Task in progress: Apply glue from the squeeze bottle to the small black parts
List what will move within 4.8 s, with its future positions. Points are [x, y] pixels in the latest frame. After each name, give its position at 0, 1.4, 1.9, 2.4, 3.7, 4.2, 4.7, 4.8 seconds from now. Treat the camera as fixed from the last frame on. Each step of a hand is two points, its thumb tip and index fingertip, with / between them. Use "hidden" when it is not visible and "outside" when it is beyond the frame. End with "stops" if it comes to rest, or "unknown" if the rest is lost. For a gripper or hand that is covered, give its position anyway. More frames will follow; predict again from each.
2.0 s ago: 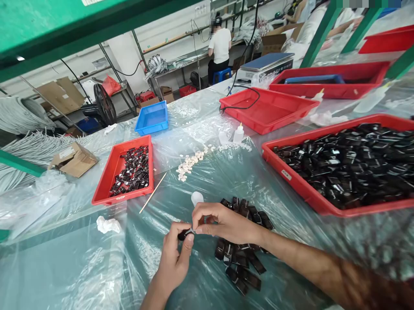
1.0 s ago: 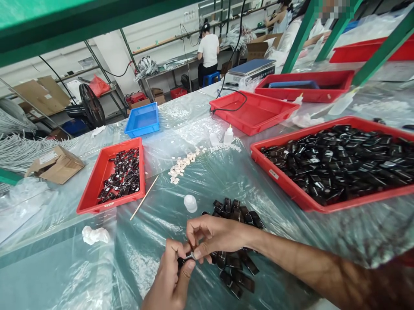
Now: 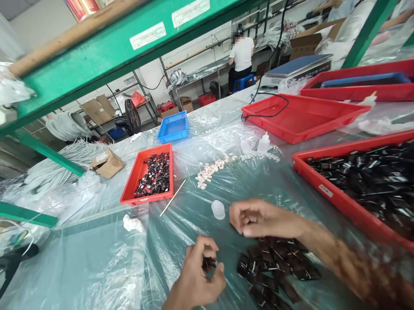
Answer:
small black plastic part: [209, 263] [170, 213] hidden hidden hidden hidden hidden hidden
small black plastic part: hidden hidden hidden hidden [238, 228] [222, 238] [207, 247] [202, 241]
left hand: [221, 269]/[214, 253] [177, 208]/[173, 207] unknown
right hand: [240, 238]/[242, 231] [240, 181]/[245, 186] [237, 178]/[244, 186] [235, 179]/[237, 185] [237, 236]/[241, 223] [229, 208]/[229, 205] [220, 216]/[220, 204] [221, 216]/[222, 204]

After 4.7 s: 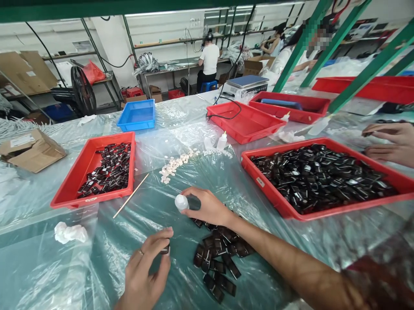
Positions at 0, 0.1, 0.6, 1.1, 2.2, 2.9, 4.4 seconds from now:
translucent glue squeeze bottle: [182, 203] [184, 202] [182, 222] [182, 228] [186, 235] [185, 223] [185, 236]
small black plastic part: [166, 249] [160, 243] [153, 231] [157, 232] [160, 235] [152, 238] [160, 236]
left hand: [161, 252]/[171, 241] [159, 244]/[168, 235] [151, 233]/[158, 222] [153, 233]/[162, 224] [157, 237]/[167, 227] [159, 235]/[153, 237] [157, 238]/[162, 235]
right hand: [180, 212]/[181, 200] [181, 212]/[183, 199] [182, 232]/[173, 217] [183, 234]/[172, 223] [188, 239]/[172, 235] [183, 233]/[177, 220] [187, 239]/[175, 233]

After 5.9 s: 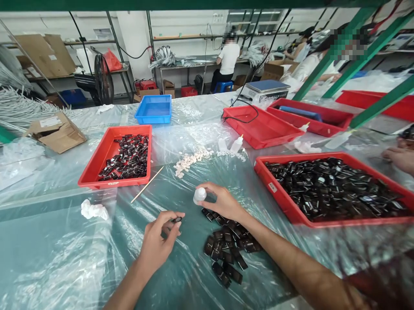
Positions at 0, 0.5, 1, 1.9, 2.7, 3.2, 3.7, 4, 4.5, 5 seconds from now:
small black plastic part: [176, 220] [173, 219] [177, 225] [178, 237] [173, 233] [167, 233] [173, 236] [176, 235] [182, 233] [183, 237]
left hand: [177, 222]/[180, 220] [176, 221]/[179, 218] [177, 229]/[180, 225] [181, 242]/[182, 238] [179, 232]/[175, 234] [179, 225]/[170, 232] [178, 231]/[173, 233] [174, 226]/[171, 233] [181, 223]/[174, 233] [186, 231]/[176, 237]

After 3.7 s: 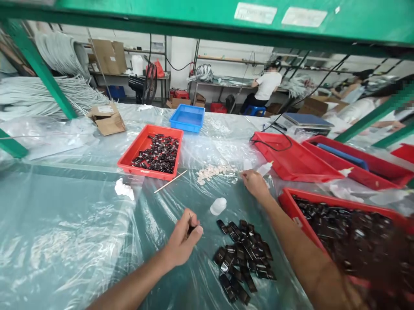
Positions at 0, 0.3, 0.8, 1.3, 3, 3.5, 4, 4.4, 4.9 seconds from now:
small black plastic part: [193, 227] [196, 227] [202, 228] [203, 232] [164, 189] hidden hidden hidden hidden
left hand: [200, 223]/[191, 227] [198, 218]/[189, 225] [205, 218]/[193, 227] [208, 226]/[194, 230] [175, 182]/[166, 183] [167, 153]/[163, 152] [170, 153]/[164, 146] [175, 195]/[178, 197] [193, 217]/[191, 215]

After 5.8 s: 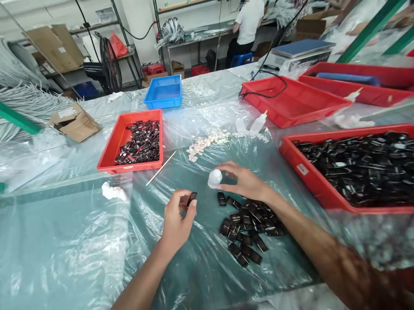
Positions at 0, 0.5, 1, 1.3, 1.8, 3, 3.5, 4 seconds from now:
translucent glue squeeze bottle: [215, 179] [213, 191] [218, 194] [219, 196] [222, 202] [222, 197] [220, 201] [222, 204]
small black plastic part: [191, 199] [187, 195] [190, 198] [193, 199] [196, 201] [184, 204] [191, 202] [194, 204]
left hand: [192, 200]/[192, 199] [187, 198]/[192, 192] [188, 200]/[195, 196] [191, 201]/[198, 197] [193, 203]/[201, 199] [188, 203]/[190, 204] [192, 203]/[196, 201] [193, 204]/[198, 200]
right hand: [218, 183]/[215, 173] [211, 201]/[206, 186] [216, 202]/[213, 188] [220, 202]/[213, 192] [224, 206]/[213, 198] [217, 203]/[218, 189] [218, 205]/[213, 198] [222, 205]/[217, 200]

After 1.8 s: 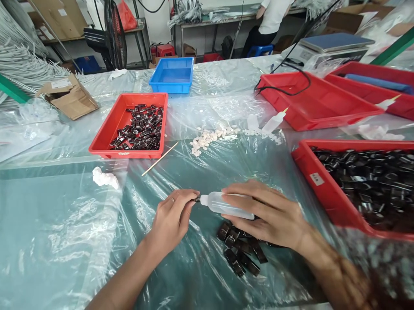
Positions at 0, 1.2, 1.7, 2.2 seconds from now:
small black plastic part: [196, 200] [181, 201] [189, 200] [194, 204]
left hand: [191, 201]/[202, 198] [186, 201]/[188, 202] [191, 201]/[195, 199] [191, 203]/[199, 200]
right hand: [228, 210]/[218, 200] [221, 206]/[225, 191] [222, 208]/[218, 200] [227, 210]/[224, 205]

